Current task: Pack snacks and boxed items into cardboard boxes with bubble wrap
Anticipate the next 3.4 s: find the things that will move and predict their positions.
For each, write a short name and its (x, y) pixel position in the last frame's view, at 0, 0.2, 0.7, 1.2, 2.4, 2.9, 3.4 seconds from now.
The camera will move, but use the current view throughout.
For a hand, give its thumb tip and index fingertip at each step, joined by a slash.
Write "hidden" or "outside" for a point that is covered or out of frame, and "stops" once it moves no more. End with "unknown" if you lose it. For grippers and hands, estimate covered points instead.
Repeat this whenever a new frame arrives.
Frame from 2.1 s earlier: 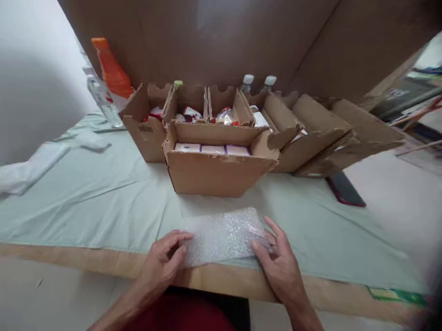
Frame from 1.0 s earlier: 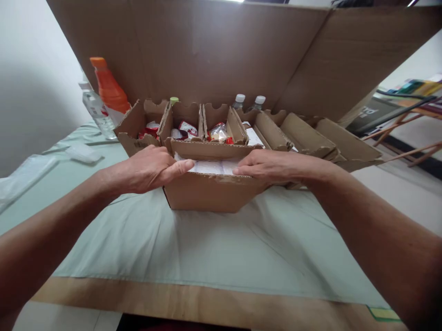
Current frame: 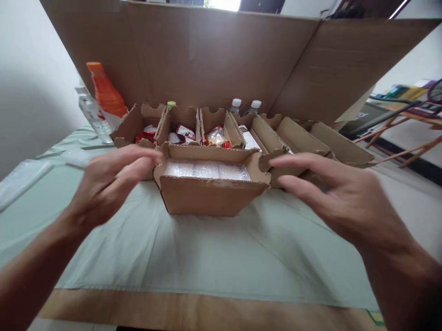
cardboard box of white and purple packs: (209, 184) (209, 184) (185, 245) (232, 261) (211, 214) outside (105, 151)
bubble wrap sheet: (207, 170) (207, 170) (183, 250) (204, 263) (200, 214) (143, 170) (96, 132)
left hand: (152, 161)/(162, 164) (162, 195)/(150, 169) (137, 258)/(120, 225) (171, 286)/(144, 217) unknown
right hand: (273, 173)/(268, 165) (246, 198)/(255, 173) (225, 269)/(260, 216) unknown

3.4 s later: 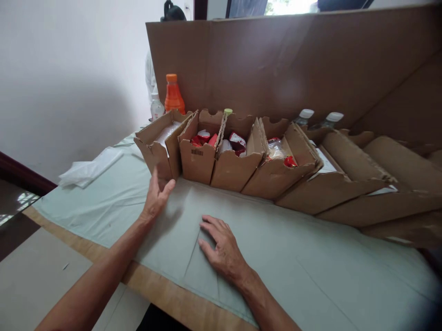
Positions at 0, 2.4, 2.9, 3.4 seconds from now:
left hand: (174, 180)/(158, 164) (265, 250)/(264, 235) (261, 244)/(265, 239) (259, 243)/(264, 238)
right hand: (201, 240)/(197, 226) outside outside outside

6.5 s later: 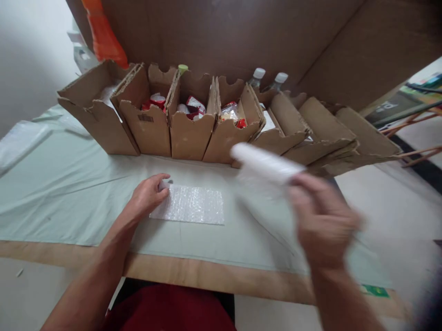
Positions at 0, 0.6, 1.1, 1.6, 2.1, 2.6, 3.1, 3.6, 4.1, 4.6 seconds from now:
bubble wrap sheet: (188, 204) (207, 206) (207, 206) (207, 206) (207, 206) (207, 206) (207, 206) (207, 206) hidden hidden
bubble wrap sheet: (266, 168) (193, 211) stops
bubble wrap sheet: hidden hidden hidden hidden (257, 156) (215, 202) (210, 202) stops
bubble wrap sheet: hidden hidden hidden hidden hidden hidden hidden (191, 164) (221, 199) (221, 199)
left hand: (165, 189)/(169, 178) (193, 213)/(200, 201) (190, 213)/(200, 200) (190, 213)/(200, 200) (193, 205)/(192, 172) (200, 217)/(208, 205) (203, 219)/(208, 205) (144, 181)/(127, 148) (183, 187)/(188, 186) (167, 178)/(173, 168)
right hand: (293, 190)/(283, 176) (293, 130)/(285, 134) (269, 126)/(272, 129) unknown

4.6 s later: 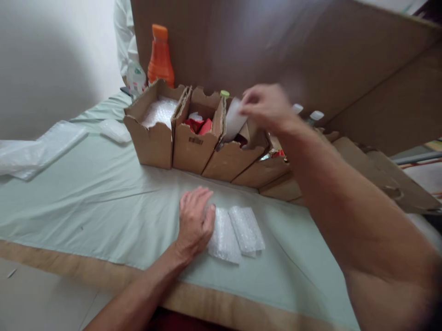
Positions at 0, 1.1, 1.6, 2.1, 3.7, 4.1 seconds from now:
bubble wrap sheet: (160, 112) (160, 112) (160, 112) (160, 112) (155, 111) (150, 102)
bubble wrap sheet: (233, 120) (199, 224) stops
bubble wrap sheet: hidden hidden hidden (219, 209) (210, 222) (210, 222)
left hand: (208, 203)/(213, 193) (200, 199)/(206, 188) (189, 192)/(194, 180) (187, 195)/(189, 178) (170, 96)/(165, 96) (179, 125)/(172, 108)
right hand: (244, 111)/(240, 110) (206, 105)/(201, 103) unknown

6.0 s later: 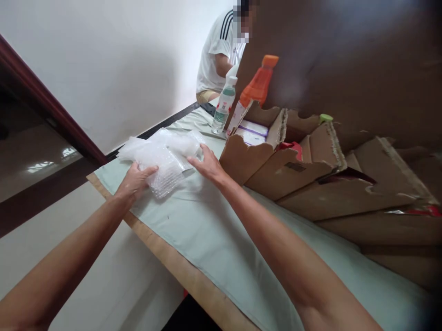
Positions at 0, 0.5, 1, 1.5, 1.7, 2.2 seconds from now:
left hand: (159, 164)/(150, 158) (153, 164)/(132, 149) unknown
right hand: (186, 159)/(196, 143) (207, 197)/(203, 185) (202, 205)/(202, 196) outside outside outside

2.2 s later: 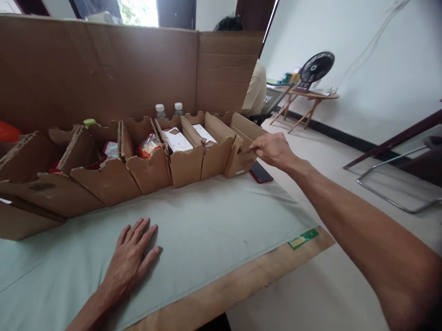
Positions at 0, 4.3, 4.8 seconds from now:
cardboard box of red packets: (245, 145) (166, 188) (166, 188)
left hand: (155, 246)/(156, 227) outside outside

